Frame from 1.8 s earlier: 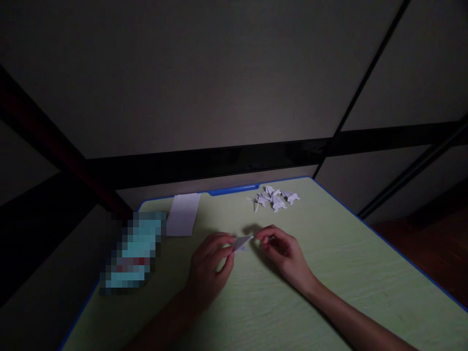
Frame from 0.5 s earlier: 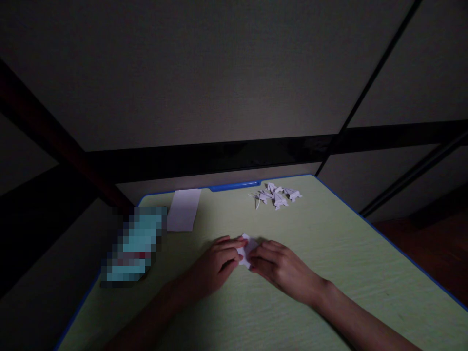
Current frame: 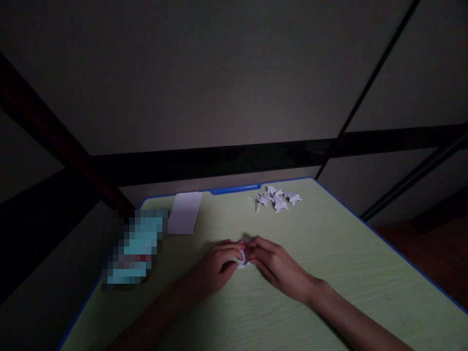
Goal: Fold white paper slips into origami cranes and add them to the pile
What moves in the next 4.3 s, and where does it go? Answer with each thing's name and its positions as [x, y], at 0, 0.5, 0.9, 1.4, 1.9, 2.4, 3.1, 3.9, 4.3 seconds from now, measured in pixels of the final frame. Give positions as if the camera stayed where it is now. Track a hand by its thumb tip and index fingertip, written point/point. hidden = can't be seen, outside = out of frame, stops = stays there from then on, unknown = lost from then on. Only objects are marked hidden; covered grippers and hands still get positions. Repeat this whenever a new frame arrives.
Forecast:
left hand: [238, 263]/[247, 265] [245, 260]/[248, 267] [245, 258]/[248, 267] [243, 256]/[248, 266] [244, 255]/[255, 258] [247, 257]/[254, 257] [246, 258]/[253, 258] [245, 259]/[252, 262] [245, 259]/[252, 263]
right hand: [251, 260]/[244, 264] [253, 260]/[251, 265] [255, 261]/[255, 266] [257, 255]/[252, 258] [255, 256]/[253, 260] [250, 256]/[252, 259] [251, 257]/[253, 257] [249, 258]/[255, 257] [250, 257]/[253, 252]

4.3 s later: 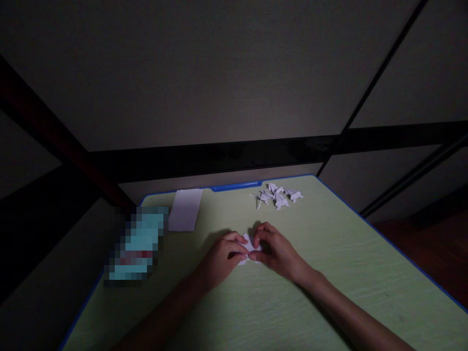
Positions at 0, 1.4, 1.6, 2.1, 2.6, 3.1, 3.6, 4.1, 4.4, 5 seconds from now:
left hand: [246, 256]/[253, 259] [237, 262]/[249, 264] [240, 263]/[246, 266] [232, 259]/[246, 267] [233, 259]/[246, 266] [231, 259]/[255, 254] [237, 260]/[252, 260] [237, 259]/[252, 261] [232, 248]/[241, 247] [238, 252]/[238, 246]
right hand: [250, 254]/[254, 249] [252, 255]/[256, 253] [253, 255]/[255, 254] [254, 259]/[253, 255] [255, 257]/[253, 254] [254, 250]/[254, 252] [253, 250]/[254, 251] [253, 252]/[252, 252] [256, 267]/[244, 266] [253, 257]/[248, 244]

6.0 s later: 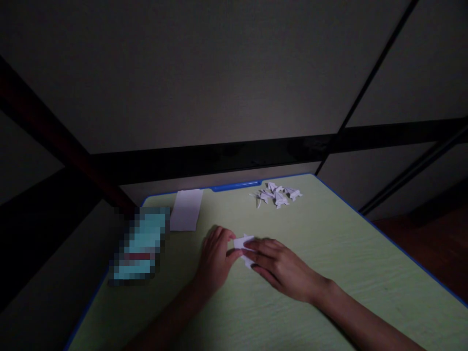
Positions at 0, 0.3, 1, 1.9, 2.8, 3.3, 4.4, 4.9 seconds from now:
left hand: [238, 250]/[236, 242] [236, 248]/[234, 243] [233, 244]/[236, 244] [243, 250]/[251, 249] [240, 251]/[251, 250] [241, 252]/[251, 248] [238, 249]/[244, 247] [243, 256]/[254, 258]
right hand: [256, 267]/[240, 253] [256, 269]/[243, 254] [258, 268]/[242, 256] [263, 265]/[244, 253] [261, 265]/[244, 253] [264, 265]/[242, 250] [261, 269]/[244, 254] [256, 268]/[249, 260]

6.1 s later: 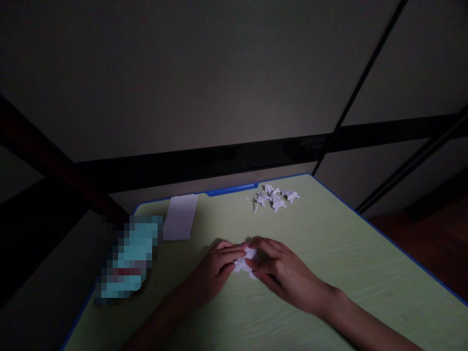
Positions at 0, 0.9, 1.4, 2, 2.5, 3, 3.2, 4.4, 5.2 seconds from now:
left hand: [237, 266]/[252, 254] [239, 279]/[255, 258] [241, 284]/[252, 260] [236, 277]/[252, 262] [235, 278]/[250, 259] [230, 296]/[250, 264] [230, 297]/[252, 264] [232, 282]/[245, 254] [235, 275]/[250, 254]
right hand: [256, 272]/[248, 271] [256, 271]/[249, 272] [259, 274]/[246, 268] [261, 273]/[247, 268] [261, 272]/[246, 267] [258, 271]/[245, 265] [258, 272]/[244, 264] [256, 294]/[244, 267] [255, 287]/[243, 268]

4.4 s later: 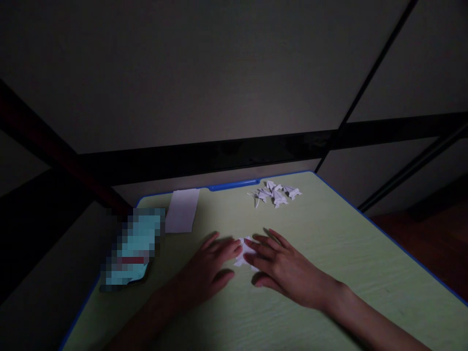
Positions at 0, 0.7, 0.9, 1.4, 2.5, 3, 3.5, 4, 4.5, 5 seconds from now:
partly folded white origami paper: [245, 252] [247, 252] [244, 255] [248, 255] [252, 257] stops
left hand: [232, 274]/[246, 248] [235, 268]/[250, 248] [229, 257]/[238, 250] [236, 270]/[250, 268] [243, 279]/[255, 258] [248, 273]/[255, 250] [242, 278]/[254, 255] [241, 300]/[254, 269] [242, 298]/[255, 268] [243, 297]/[255, 256]
right hand: [255, 286]/[244, 260] [255, 280]/[243, 261] [257, 275]/[245, 261] [257, 271]/[248, 261] [260, 250]/[261, 254] [260, 252]/[259, 262] [259, 259]/[257, 267] [260, 258]/[258, 266] [261, 263]/[249, 262] [260, 263]/[251, 266]

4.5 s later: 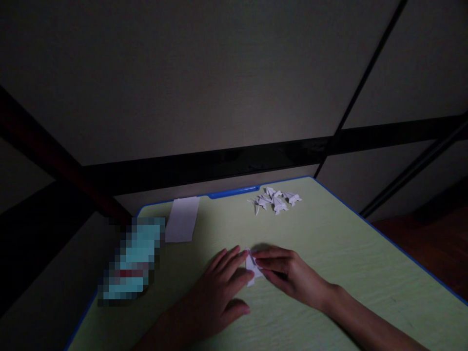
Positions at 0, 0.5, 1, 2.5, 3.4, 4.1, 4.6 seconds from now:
left hand: [244, 310]/[256, 278] [245, 309]/[256, 265] [247, 303]/[256, 265] unknown
right hand: [262, 272]/[250, 271] [262, 273]/[252, 276] [262, 272]/[253, 276] [268, 275]/[251, 275] [268, 275]/[257, 277] [259, 298]/[251, 265] [275, 331]/[262, 278]

